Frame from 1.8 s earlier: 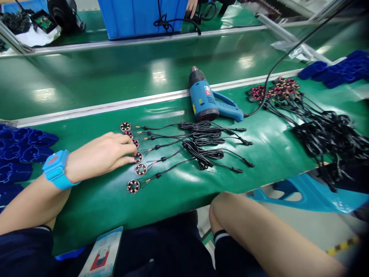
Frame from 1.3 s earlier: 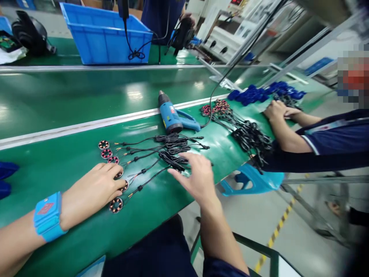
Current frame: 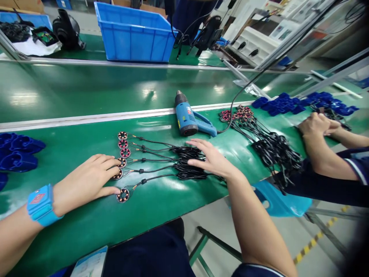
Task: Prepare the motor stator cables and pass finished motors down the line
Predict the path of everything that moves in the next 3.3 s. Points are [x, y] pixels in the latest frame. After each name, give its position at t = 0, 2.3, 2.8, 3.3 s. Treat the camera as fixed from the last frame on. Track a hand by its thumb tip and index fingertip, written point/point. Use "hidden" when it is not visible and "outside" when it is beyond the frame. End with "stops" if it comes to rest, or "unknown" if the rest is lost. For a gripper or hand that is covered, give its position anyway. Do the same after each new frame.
bunch of stators with black cables: [173, 162] [179, 156] stops

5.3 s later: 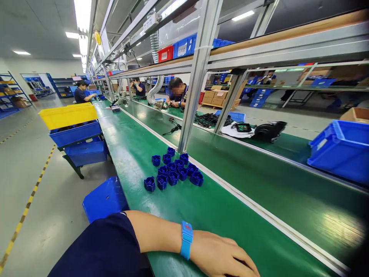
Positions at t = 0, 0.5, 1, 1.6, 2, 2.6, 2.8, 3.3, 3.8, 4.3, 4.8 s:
left hand: outside outside/[254, 271] outside outside outside outside outside outside outside outside outside

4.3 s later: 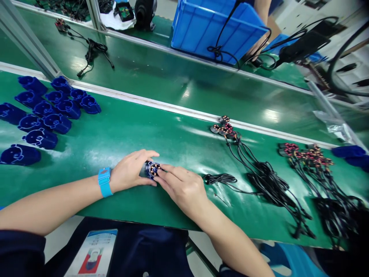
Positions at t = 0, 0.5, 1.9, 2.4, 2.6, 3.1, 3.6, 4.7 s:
blue plastic motor housing: [151, 170] [155, 171] [146, 163] [149, 164] [148, 163] [146, 163] [143, 164] [144, 157]
copper stator with black cable: [153, 169] [155, 170] [146, 163] [148, 165] [148, 163] [145, 163] [143, 163] [147, 159]
left hand: [158, 185]/[158, 157] [157, 181]/[156, 167] [156, 175]/[142, 160] [158, 173]/[146, 158] [156, 170]/[148, 155] [151, 165]/[145, 160] [146, 168]/[143, 157] [140, 170]/[151, 158]
right hand: [158, 177]/[159, 174] [172, 184]/[168, 164] [155, 168]/[152, 163] [157, 173]/[148, 167] [162, 176]/[148, 169] [156, 178]/[139, 169] [150, 171]/[146, 162] [145, 170]/[149, 164]

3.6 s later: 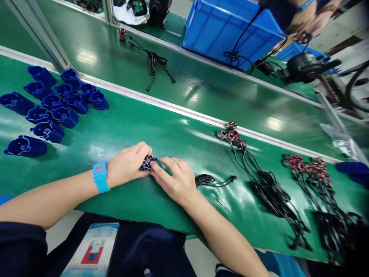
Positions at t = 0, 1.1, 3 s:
bunch of stators with black cables: [264, 189] [264, 189] [365, 232]
blue plastic motor housing: [148, 164] [146, 156] hidden
left hand: [150, 169]/[149, 158] [146, 171]/[158, 159] unknown
right hand: [155, 172]/[152, 163] [150, 171]/[155, 166] [250, 147]/[274, 140]

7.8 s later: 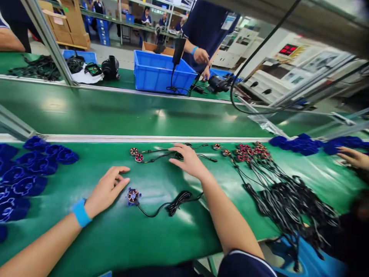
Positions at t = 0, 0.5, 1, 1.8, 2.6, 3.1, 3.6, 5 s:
blue plastic motor housing: [133, 197] [133, 197] [133, 197] [133, 197] [133, 197] [133, 197] [145, 197] [248, 151]
copper stator with black cable: [133, 196] [133, 196] [133, 196] [133, 196] [133, 196] [133, 196] [154, 194] [247, 152]
left hand: [129, 176]/[130, 169] [138, 163]/[139, 160] [132, 156]/[134, 154] [138, 162]/[138, 158] [137, 165]/[132, 162] [133, 156]/[126, 151] [133, 178]/[141, 162] [143, 169]/[140, 165]
right hand: [171, 158]/[168, 149] [188, 159]/[188, 155] [188, 157]/[187, 153] [191, 161]/[187, 155] [189, 146]/[193, 153] [136, 227]/[144, 183] [148, 214]/[152, 185] [187, 166]/[187, 156]

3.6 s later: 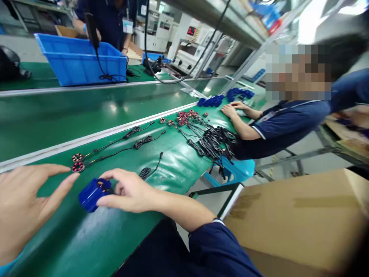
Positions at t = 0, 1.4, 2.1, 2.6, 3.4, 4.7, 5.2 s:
blue plastic motor housing: [94, 195] [183, 117] stops
copper stator with black cable: [103, 186] [182, 117] [182, 117] [182, 117] [182, 117] hidden hidden
red-wound stator with black cable: [78, 167] [88, 165] [82, 168] [81, 169] [78, 169] stops
left hand: [71, 184]/[74, 163] [94, 169]/[90, 167] [85, 170]/[78, 169] [81, 162]/[80, 162] [82, 158]/[80, 159] unknown
right hand: [94, 209]/[99, 179] [139, 147]/[137, 139] [132, 141]/[134, 135] [136, 138]/[138, 135] [138, 132]/[143, 133] [168, 121]/[170, 117] [165, 121]/[165, 121]

